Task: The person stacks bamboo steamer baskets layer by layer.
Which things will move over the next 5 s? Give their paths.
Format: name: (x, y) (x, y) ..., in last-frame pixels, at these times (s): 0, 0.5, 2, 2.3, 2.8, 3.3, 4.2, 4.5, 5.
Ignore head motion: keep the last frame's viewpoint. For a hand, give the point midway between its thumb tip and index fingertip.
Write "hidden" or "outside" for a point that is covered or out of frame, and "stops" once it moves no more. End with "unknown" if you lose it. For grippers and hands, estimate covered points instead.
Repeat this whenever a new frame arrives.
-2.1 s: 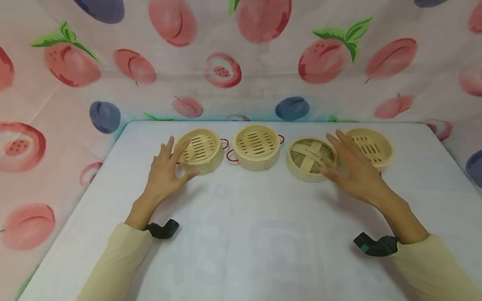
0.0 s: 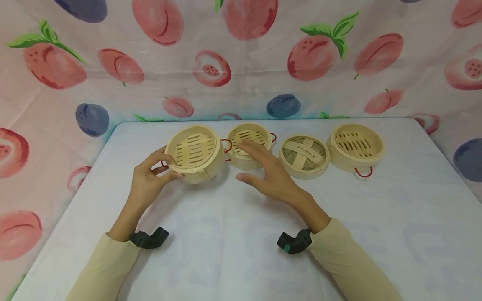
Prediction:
bamboo steamer basket with red handles: (195, 154) (211, 164) (265, 190) (270, 191) (273, 191) (273, 192) (277, 194) stops
left hand: (180, 168) (193, 180) (247, 206) (252, 206) (256, 208) (254, 198) (236, 153) stops
right hand: (239, 160) (236, 168) (288, 198) (292, 200) (296, 195) stops

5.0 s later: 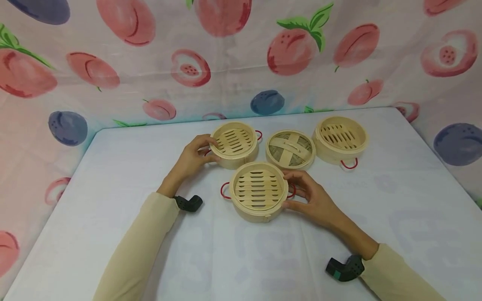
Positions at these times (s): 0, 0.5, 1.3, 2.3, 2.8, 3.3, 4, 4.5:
bamboo steamer basket with red handles: (234, 144) (232, 144) (226, 138) (238, 158) (241, 161) (246, 165) (252, 171) (256, 175)
left hand: (220, 151) (220, 155) (215, 154) (224, 172) (227, 175) (231, 179) (235, 187) (239, 192)

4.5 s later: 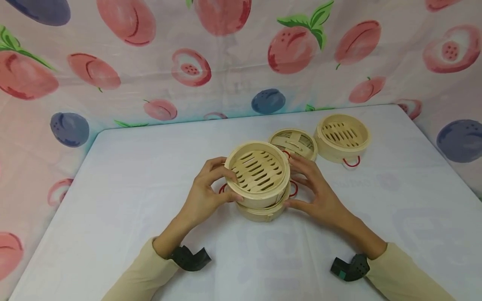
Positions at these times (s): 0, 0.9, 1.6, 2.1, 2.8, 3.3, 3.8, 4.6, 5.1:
right hand: (288, 183) (289, 184) (290, 181) (289, 184) (290, 189) (290, 188) (323, 154) (353, 147) (350, 152)

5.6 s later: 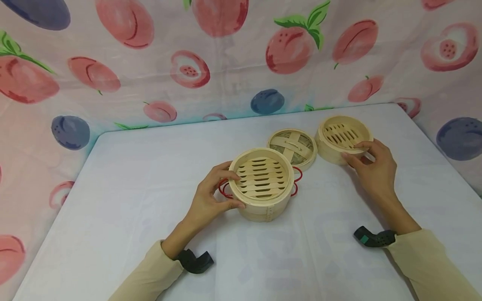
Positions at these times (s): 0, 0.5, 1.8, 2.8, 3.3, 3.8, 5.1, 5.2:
bamboo steamer basket with red handles: (344, 139) (347, 139) (342, 128) (326, 132) (319, 135) (314, 139) (290, 146) (289, 146)
right hand: (351, 152) (353, 150) (357, 142) (349, 147) (342, 151) (336, 154) (315, 158) (315, 158)

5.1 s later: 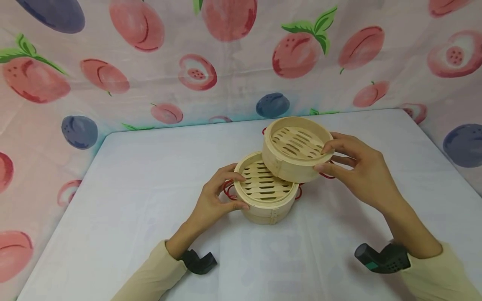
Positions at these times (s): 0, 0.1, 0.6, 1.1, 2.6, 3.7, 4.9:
bamboo steamer basket with red handles: (297, 149) (296, 149) (287, 152) (282, 155) (270, 165) (269, 165) (268, 168)
right hand: (321, 161) (320, 161) (312, 163) (308, 165) (301, 173) (299, 174) (297, 179)

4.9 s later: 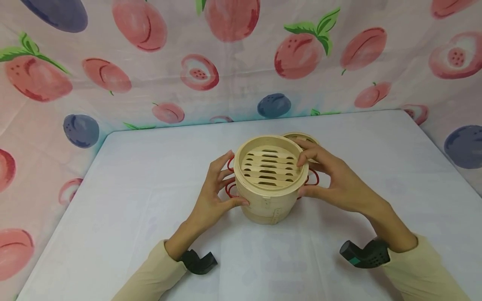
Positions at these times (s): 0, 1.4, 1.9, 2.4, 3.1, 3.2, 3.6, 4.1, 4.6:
left hand: (242, 177) (243, 178) (243, 181) (243, 183) (249, 186) (249, 187) (251, 188) (248, 185) (247, 183)
right hand: (299, 180) (296, 178) (295, 170) (295, 167) (294, 168) (294, 168) (294, 168) (302, 159) (325, 147)

